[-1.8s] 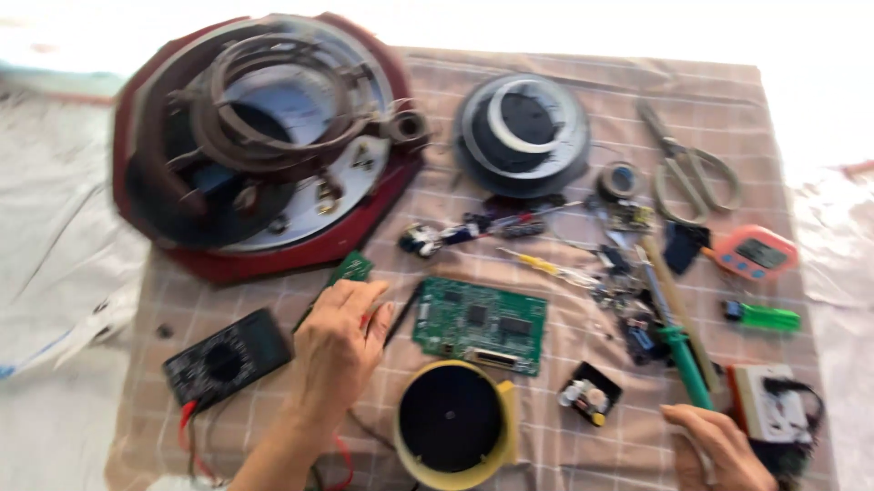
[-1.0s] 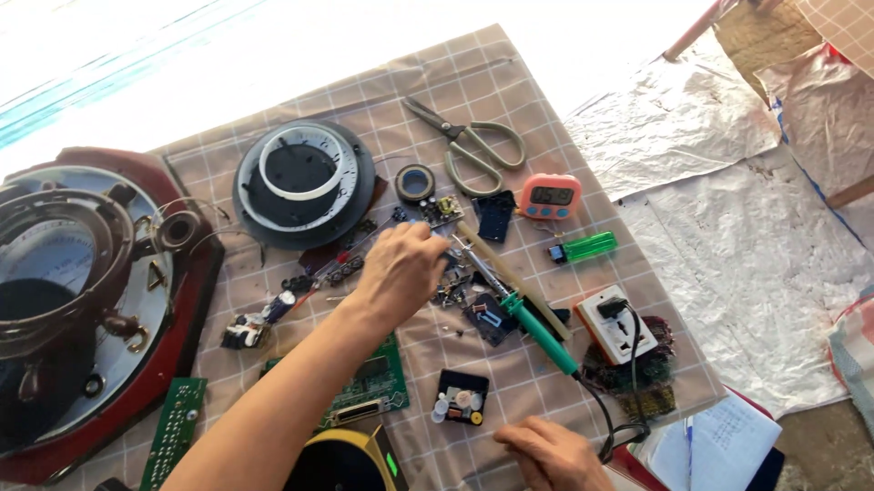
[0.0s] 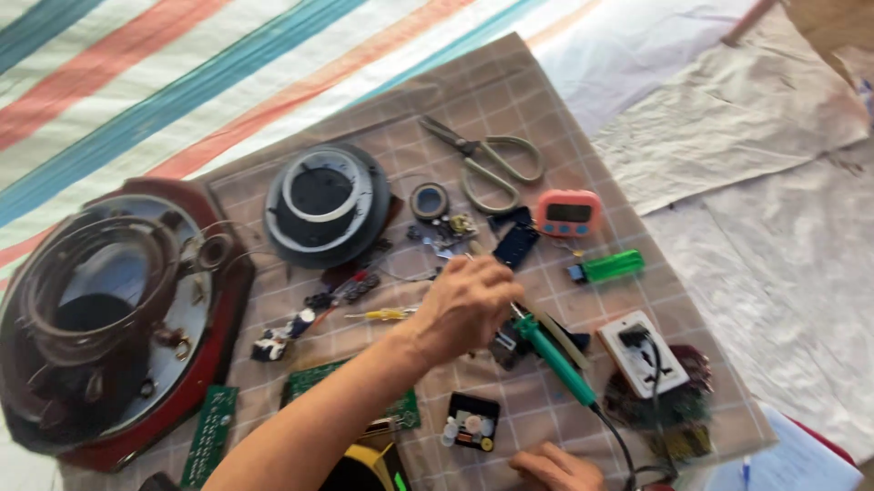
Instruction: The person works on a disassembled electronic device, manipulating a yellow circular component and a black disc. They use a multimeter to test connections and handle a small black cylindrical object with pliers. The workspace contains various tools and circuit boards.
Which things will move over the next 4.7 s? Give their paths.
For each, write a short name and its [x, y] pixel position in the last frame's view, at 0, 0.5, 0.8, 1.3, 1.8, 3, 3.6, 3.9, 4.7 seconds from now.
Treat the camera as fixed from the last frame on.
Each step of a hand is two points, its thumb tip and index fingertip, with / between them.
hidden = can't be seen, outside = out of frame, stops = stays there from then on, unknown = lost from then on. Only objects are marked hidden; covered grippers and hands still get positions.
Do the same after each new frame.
black electrical tape roll: [429, 202] [430, 199] [412, 197] outside outside outside outside outside outside
left hand: [505, 297]/[517, 295] [408, 217]/[423, 210] [401, 226]/[405, 212] outside outside outside outside outside outside
right hand: [520, 467]/[511, 466] [530, 456]/[507, 456] [529, 457]/[512, 458] outside outside outside outside outside outside

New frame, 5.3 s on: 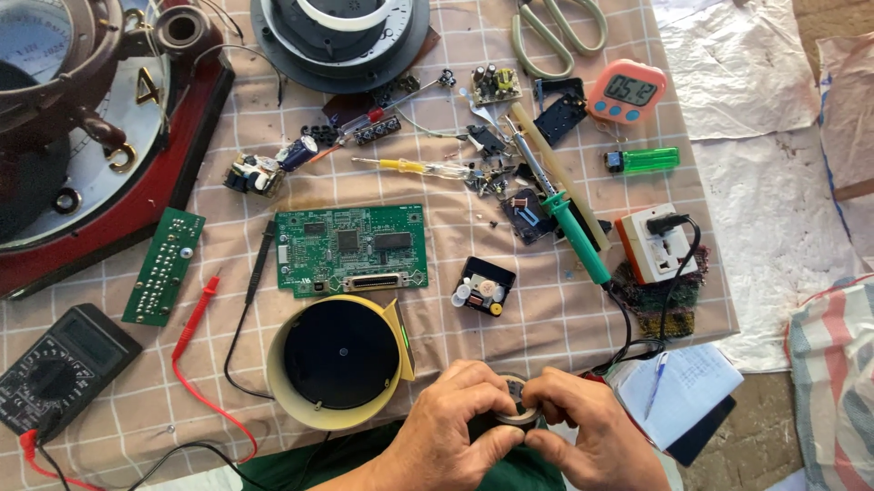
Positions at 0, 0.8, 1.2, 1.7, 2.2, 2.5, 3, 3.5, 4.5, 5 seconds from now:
black electrical tape roll: [512, 402] [507, 391] [505, 396] [504, 383] [499, 381] [506, 386] [505, 387] [514, 397] [514, 380] [505, 377]
left hand: [522, 432]/[514, 417] [512, 414]/[504, 405] [516, 427]/[505, 412] [517, 416]/[500, 404] [522, 411]/[502, 400] [526, 424]/[504, 407] [522, 423]/[499, 406] [522, 432]/[503, 418] [525, 392]/[528, 374] [519, 398]/[519, 385]
right hand: [525, 430]/[527, 415] [540, 407]/[534, 374] [535, 414]/[521, 391] [547, 395]/[544, 391] [542, 394]/[535, 389] [547, 394]/[544, 396] [547, 399]/[541, 383] [558, 397]/[555, 406] [532, 389]/[537, 391] [526, 391]/[521, 382]

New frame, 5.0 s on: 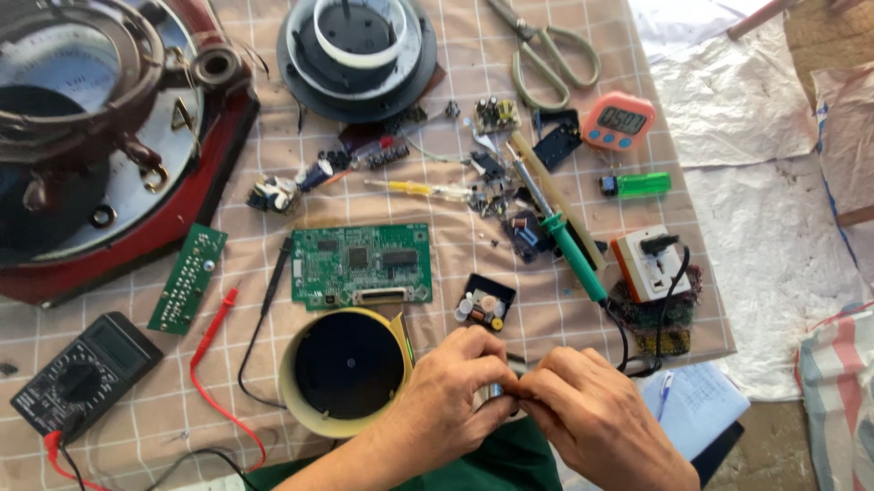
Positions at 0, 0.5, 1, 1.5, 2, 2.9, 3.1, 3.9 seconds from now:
black electrical tape roll: [503, 382] [416, 343] [310, 245] [343, 277] [385, 364] [414, 363] [414, 358] [426, 350]
grey-handled scissors: [542, 49] [542, 49] [529, 36] [582, 227] [560, 346] [546, 361] [546, 360] [539, 357]
left hand: [516, 401]/[515, 389] [425, 340]/[425, 338] [326, 269]/[324, 272] [353, 263]/[349, 268] [402, 328]/[403, 328] [423, 331]/[428, 333] [424, 322]/[429, 323] [441, 319]/[439, 323]
right hand: [522, 395]/[517, 387] [554, 90]/[547, 72] [533, 72]/[557, 77] [599, 290]/[588, 205] [569, 394]/[577, 314] [540, 382]/[565, 326] [542, 379]/[564, 325] [535, 382]/[561, 332]

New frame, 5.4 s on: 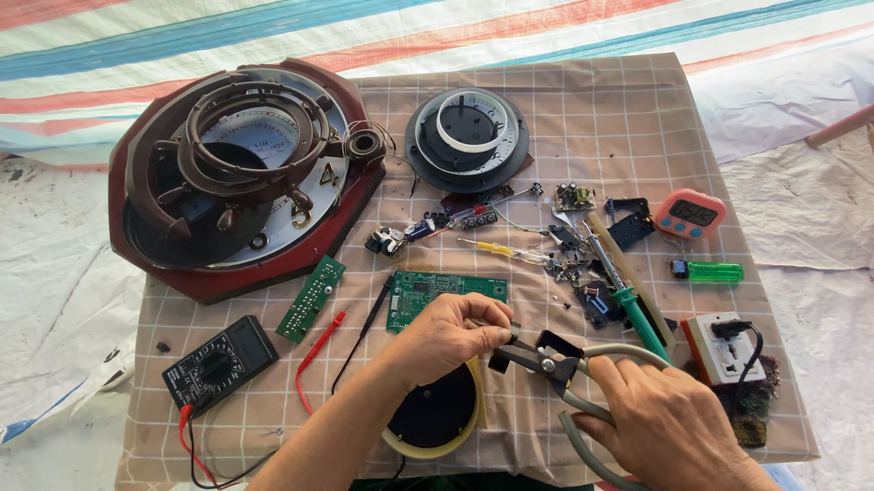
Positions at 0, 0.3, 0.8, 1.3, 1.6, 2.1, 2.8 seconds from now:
black electrical tape roll: [503, 349] [502, 333] [478, 299] [480, 296] [486, 349] [541, 214] [541, 214]
grey-handled scissors: [576, 381] [577, 378] [607, 155] [606, 167] stops
left hand: [508, 337]/[507, 334] [496, 318]/[494, 317] [460, 286]/[458, 284] [436, 295]/[440, 291] [433, 354]/[434, 357] [400, 350]/[403, 347] [324, 418]/[327, 394]
right hand: [569, 414]/[599, 373] [584, 421]/[599, 370] [593, 177]/[633, 172] [556, 244]/[537, 207] [460, 365]/[449, 305] [467, 313]/[460, 296] [424, 404]/[427, 401]

